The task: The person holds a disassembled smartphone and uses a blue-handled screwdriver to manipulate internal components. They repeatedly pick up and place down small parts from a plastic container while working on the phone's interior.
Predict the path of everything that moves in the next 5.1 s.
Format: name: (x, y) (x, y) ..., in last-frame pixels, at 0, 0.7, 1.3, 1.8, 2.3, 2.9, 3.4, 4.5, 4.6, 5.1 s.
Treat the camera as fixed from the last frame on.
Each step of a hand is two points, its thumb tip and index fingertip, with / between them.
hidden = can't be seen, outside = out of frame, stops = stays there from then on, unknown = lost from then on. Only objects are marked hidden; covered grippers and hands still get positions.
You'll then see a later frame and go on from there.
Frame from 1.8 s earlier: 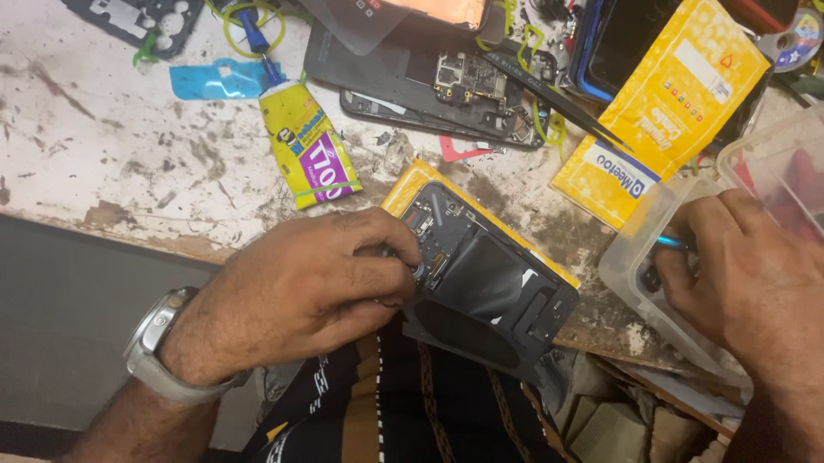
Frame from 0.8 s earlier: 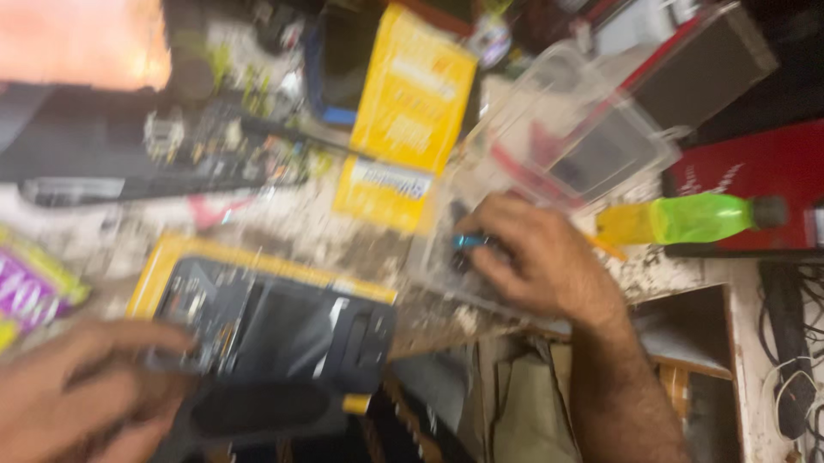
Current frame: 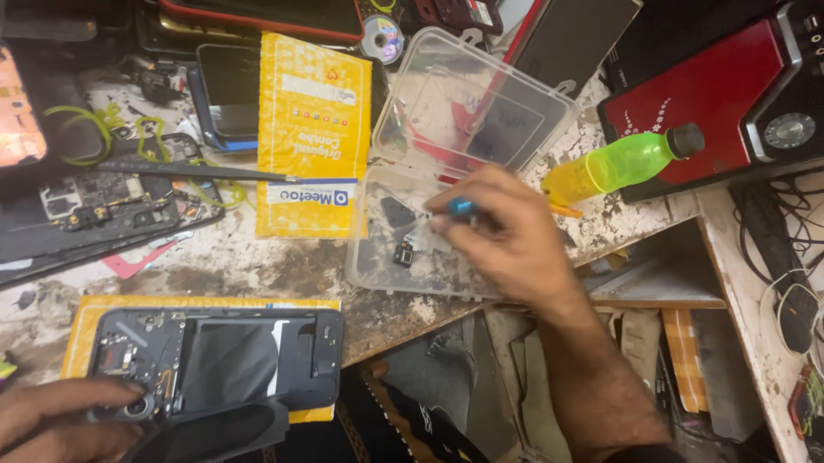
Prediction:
blue-handled screwdriver: (461, 208) (392, 224) (401, 222) (415, 219) (402, 248) (393, 204) (243, 307) (208, 338) (211, 342) (196, 338)
phone inner cover with charging coil: (212, 431) (229, 408) (225, 410) (213, 412) (211, 408) (208, 401) (210, 410) (191, 426) (184, 428) (191, 420)
left hand: (121, 445)/(125, 422) (134, 455)/(114, 441) (137, 450)/(117, 428) (138, 442)/(140, 414) (173, 353)/(176, 327) (127, 445)/(109, 432) (142, 444)/(134, 425) (140, 451)/(129, 429) (129, 458)/(120, 435) (134, 457)/(120, 433)
right hand: (440, 226)/(434, 212) (400, 237)/(393, 215) (403, 235)/(397, 215) (412, 229)/(403, 212) (416, 251)/(404, 234) (391, 205)/(385, 205) (242, 308)/(229, 308) (207, 345)/(181, 343) (226, 341)/(183, 340) (210, 347)/(188, 323)

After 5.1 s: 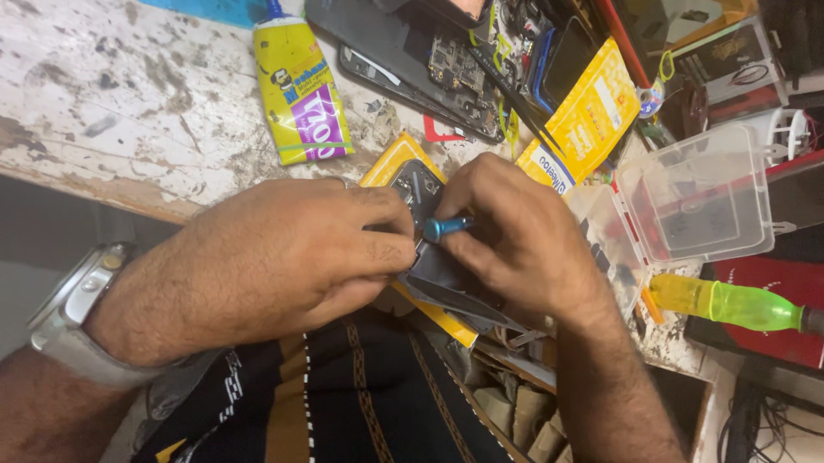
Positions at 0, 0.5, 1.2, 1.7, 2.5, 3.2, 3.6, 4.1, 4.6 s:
blue-handled screwdriver: (444, 228) (634, 230) (509, 245) (486, 242) (474, 237) (457, 234) (449, 233) (677, 237) (746, 358)
phone inner cover with charging coil: (457, 298) (456, 300) (454, 299) (449, 297) (450, 298) (445, 295) (440, 286) stops
left hand: (383, 294)/(390, 268) (377, 287)/(379, 267) (383, 286)/(391, 266) (379, 286)/(399, 263) (385, 289)/(408, 257) (380, 291)/(400, 260) (380, 283)/(385, 263) (383, 281)/(369, 264) (374, 285)/(373, 261)
right hand: (445, 242)/(452, 212) (588, 213)/(565, 195) (488, 255)/(538, 226) (492, 266)/(521, 237) (512, 264)/(522, 233) (525, 272)/(497, 229) (500, 269)/(494, 238) (679, 242)/(717, 246) (785, 351)/(740, 352)

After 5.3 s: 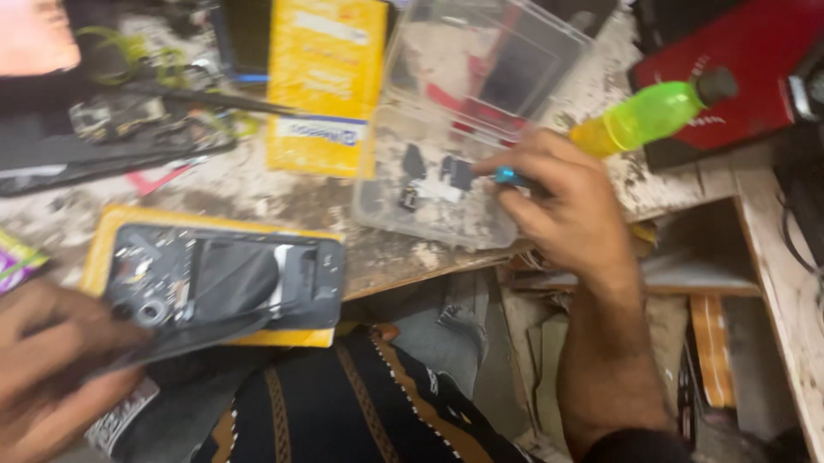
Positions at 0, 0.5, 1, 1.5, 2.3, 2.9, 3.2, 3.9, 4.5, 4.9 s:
blue-handled screwdriver: (510, 176) (453, 164) (426, 174) (441, 166) (428, 189) (436, 184) (431, 189) (439, 194) (423, 187) (444, 170)
phone inner cover with charging coil: (200, 338) (174, 353) (188, 351) (200, 344) (204, 337) (210, 337) (208, 340) (223, 345) (231, 331) (229, 325)
left hand: (138, 377)/(140, 333) (130, 378)/(130, 350) (144, 381)/(143, 342) (143, 375)/(148, 338) (145, 377)/(148, 331) (149, 379)/(155, 331) (149, 380)/(157, 333) (156, 384)/(163, 339) (159, 374)/(149, 345) (157, 362)/(145, 341)
right hand: (496, 183)/(480, 170) (441, 180)/(440, 163) (429, 186)/(434, 168) (442, 177)/(438, 171) (425, 201)/(420, 183) (427, 194)/(424, 181) (430, 200)/(422, 186) (437, 207)/(430, 193) (428, 191)/(427, 178) (440, 175)/(446, 167)

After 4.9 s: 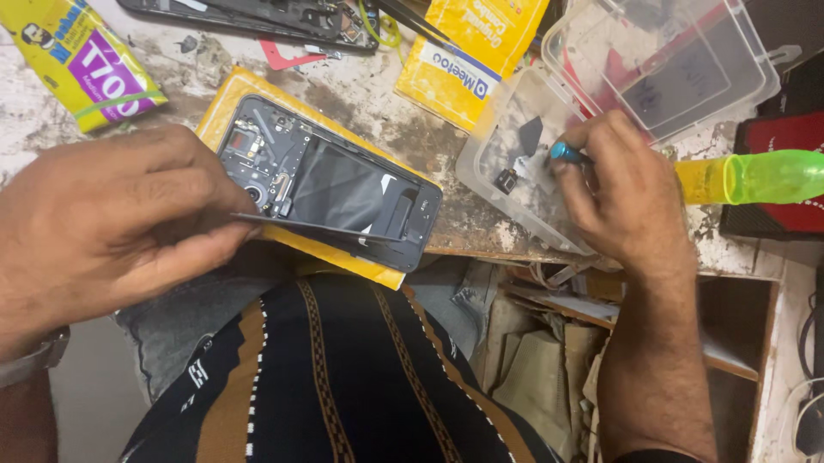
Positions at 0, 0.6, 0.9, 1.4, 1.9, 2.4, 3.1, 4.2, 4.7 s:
blue-handled screwdriver: (565, 153) (669, 142) (620, 133) (360, 76) (371, 181) (378, 235) (399, 249) (489, 243) (473, 244)
phone inner cover with charging coil: (315, 229) (310, 246) (320, 258) (309, 262) (316, 258) (321, 258) (343, 255) (362, 235) (351, 218)
left hand: (238, 239)/(235, 213) (242, 252)/(245, 222) (252, 260)/(258, 230) (236, 270)/(237, 246) (250, 269)/(251, 245) (252, 268)/(258, 235) (262, 261)/(287, 230) (279, 247)/(273, 228) (288, 248)/(281, 195)
right hand: (558, 156)/(569, 150) (621, 136)/(628, 135) (538, 147)/(551, 140) (328, 109)/(333, 108) (372, 192)/(358, 178) (363, 228)/(349, 225) (380, 213)/(361, 208) (451, 239)/(452, 234) (441, 248)/(440, 241)

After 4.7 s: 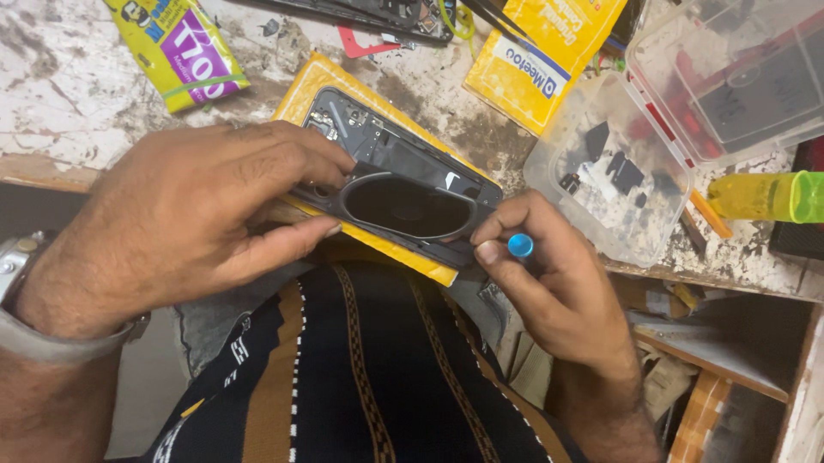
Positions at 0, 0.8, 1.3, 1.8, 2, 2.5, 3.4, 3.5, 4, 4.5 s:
blue-handled screwdriver: (521, 248) (475, 263) (474, 149) (406, 121) (416, 119) (408, 132) (549, 65) (581, 71) (453, 127) (440, 133)
phone inner cover with charging coil: (399, 210) (388, 247) (387, 244) (381, 248) (388, 249) (384, 249) (382, 251) (377, 248) (396, 247) (391, 252)
left hand: (334, 237)/(331, 180) (312, 241)/(334, 222) (307, 245)/(327, 222) (303, 250)/(310, 226) (311, 248)/(304, 229) (313, 250)/(316, 229) (307, 245)/(326, 225) (300, 240)/(323, 213) (303, 242)/(332, 213) (305, 243)/(329, 217)
right hand: (486, 249)/(486, 241) (484, 255)/(461, 239) (444, 156)/(432, 142) (380, 149)/(368, 137) (375, 147)/(368, 132) (385, 147)/(373, 132) (522, 50)/(486, 60) (550, 62)/(523, 51) (441, 132)/(483, 83) (426, 138)/(460, 93)

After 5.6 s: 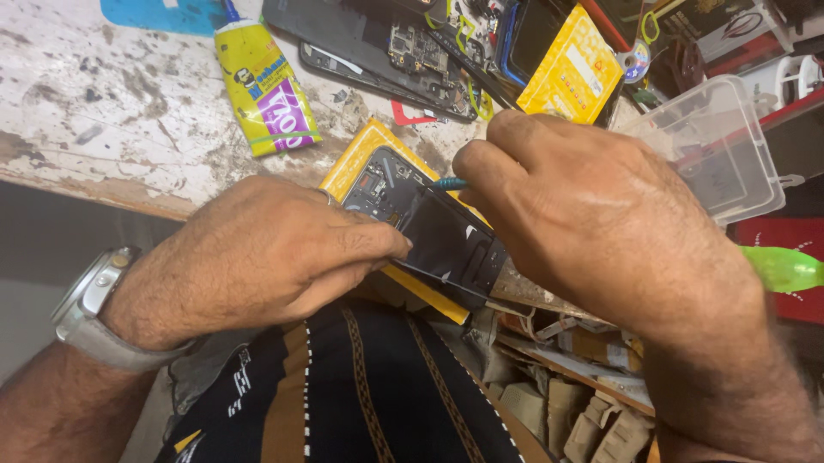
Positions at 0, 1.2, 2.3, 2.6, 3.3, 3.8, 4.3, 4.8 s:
blue-handled screwdriver: (453, 184) (441, 189) (528, 226) (512, 198) (503, 173) (486, 179) (557, 246) (687, 241)
phone inner cover with charging coil: (444, 282) (445, 284) (427, 267) (425, 251) (423, 239) (420, 232) (447, 227) (422, 215)
left hand: (364, 272)/(398, 248) (371, 274)/(398, 253) (367, 271)/(390, 226) (343, 244)/(385, 150) (372, 275)/(389, 221) (366, 248)/(384, 214) (379, 247)/(409, 207) (366, 235)/(383, 198)
right hand: (498, 186)/(498, 173) (453, 194)/(452, 174) (476, 268)/(503, 247) (481, 230)/(491, 211) (477, 215)/(489, 195) (472, 210)/(474, 192) (518, 279)/(558, 241) (673, 244)/(672, 230)

